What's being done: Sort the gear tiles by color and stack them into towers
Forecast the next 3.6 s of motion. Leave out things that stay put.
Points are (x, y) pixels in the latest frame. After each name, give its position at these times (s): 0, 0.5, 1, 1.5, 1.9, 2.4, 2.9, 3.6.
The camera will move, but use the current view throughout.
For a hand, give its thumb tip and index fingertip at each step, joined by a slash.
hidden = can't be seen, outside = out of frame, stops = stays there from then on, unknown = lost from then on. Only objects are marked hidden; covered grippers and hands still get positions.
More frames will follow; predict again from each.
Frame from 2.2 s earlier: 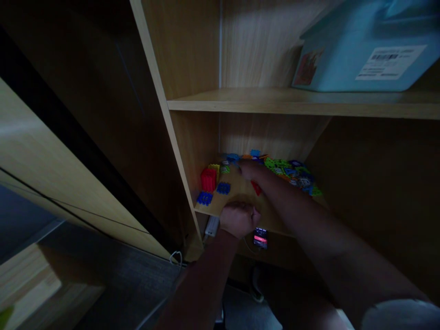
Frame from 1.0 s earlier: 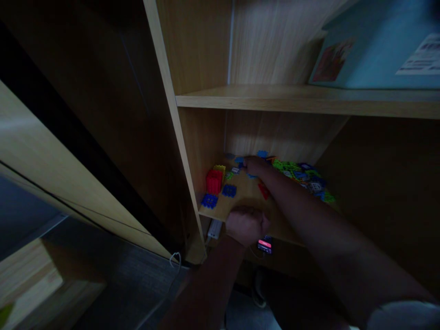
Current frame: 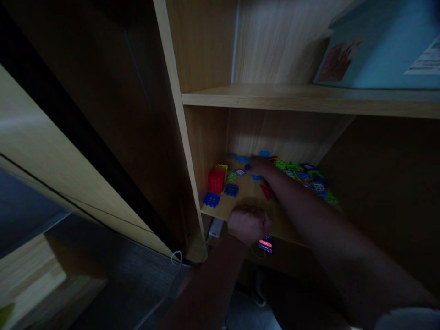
blue square gear tile: hidden (260, 149) (273, 195) (264, 199) (236, 197) (229, 209) (231, 209) (234, 209)
blue square gear tile: (247, 167) (261, 151) (277, 186) (276, 194) (267, 197) (259, 198) (258, 201) hidden
left hand: (264, 217)/(260, 218) (265, 216)/(260, 218) (262, 209)/(256, 206) (264, 204)/(260, 209) (238, 197)/(239, 208) (236, 211)/(229, 217) unknown
right hand: (247, 173)/(250, 167) (256, 155)/(261, 149) (282, 193)/(278, 192) (275, 200)/(277, 196) (270, 196)/(268, 198) (263, 199)/(264, 193) (264, 202)/(261, 200) (255, 209)/(252, 209)

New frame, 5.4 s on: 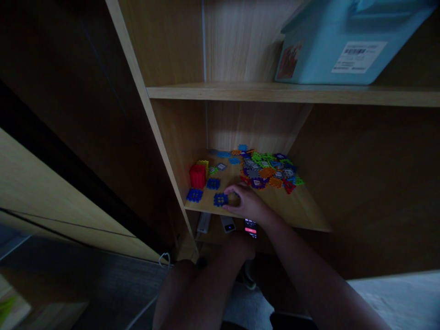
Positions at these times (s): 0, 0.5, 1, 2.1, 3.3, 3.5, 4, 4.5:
blue square gear tile: (221, 199) (216, 181) stops
right hand: (225, 206)/(226, 195) (218, 185)/(222, 177) (217, 187)/(221, 179) (216, 187)/(220, 179) (244, 195)/(233, 189) (239, 196)/(234, 193) (236, 198)/(236, 193) (235, 198)/(239, 194)

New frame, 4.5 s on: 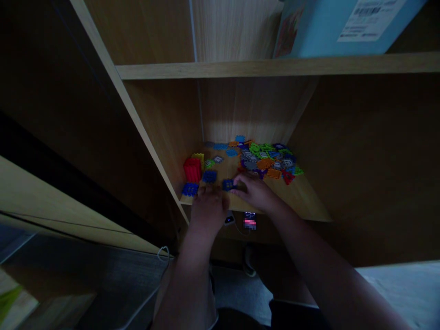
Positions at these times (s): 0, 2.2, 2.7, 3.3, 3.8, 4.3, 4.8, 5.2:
blue square gear tile: (229, 184) (210, 174) stops
right hand: (232, 191)/(235, 186) (211, 181)/(215, 173) (211, 178)/(215, 173) (265, 147)/(266, 147) (273, 156)/(285, 159) (273, 156)/(279, 161) (261, 152)/(257, 150) (231, 177)/(236, 177)

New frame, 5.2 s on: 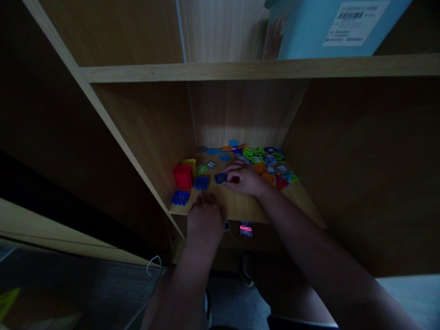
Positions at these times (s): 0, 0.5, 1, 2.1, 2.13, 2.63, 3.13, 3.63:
blue square gear tile: (221, 178) (221, 181) (222, 175) (203, 180) stops
right hand: (224, 184)/(229, 183) (227, 185)/(225, 178) (226, 182)/(228, 172) (204, 187)/(211, 176) (204, 187)/(211, 176) (205, 187)/(211, 177) (205, 183)/(211, 177) (231, 158)/(230, 159)

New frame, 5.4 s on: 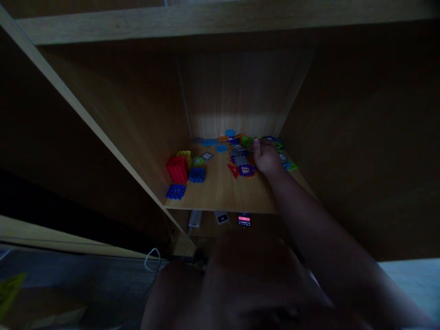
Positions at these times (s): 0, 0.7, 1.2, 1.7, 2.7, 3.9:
left hand: (320, 268)/(284, 282) (241, 192)/(234, 207) (243, 194)/(237, 208) (243, 194)/(236, 207) (243, 195)/(236, 208) (229, 182)/(228, 181)
right hand: (255, 140)/(248, 150) (262, 139)/(263, 140) (230, 143)/(232, 147) (231, 144)/(234, 146) (233, 141)/(241, 139) (230, 150)/(232, 146)

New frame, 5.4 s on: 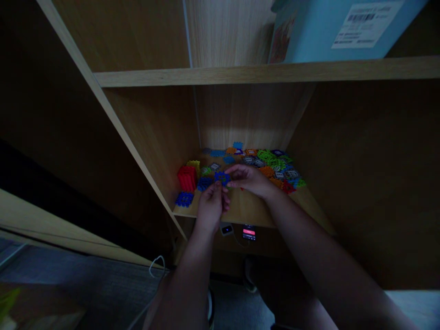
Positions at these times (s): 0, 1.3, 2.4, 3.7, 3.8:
indigo square gear tile: (222, 178) (184, 197) stops
left hand: (221, 179)/(225, 191) (316, 316)/(266, 290) (304, 316)/(258, 282) (243, 203)/(243, 195) (244, 204)/(243, 195)
right hand: (228, 186)/(226, 174) (184, 206)/(193, 199) (188, 211)/(195, 202) (254, 168)/(250, 166) (253, 167)/(250, 162)

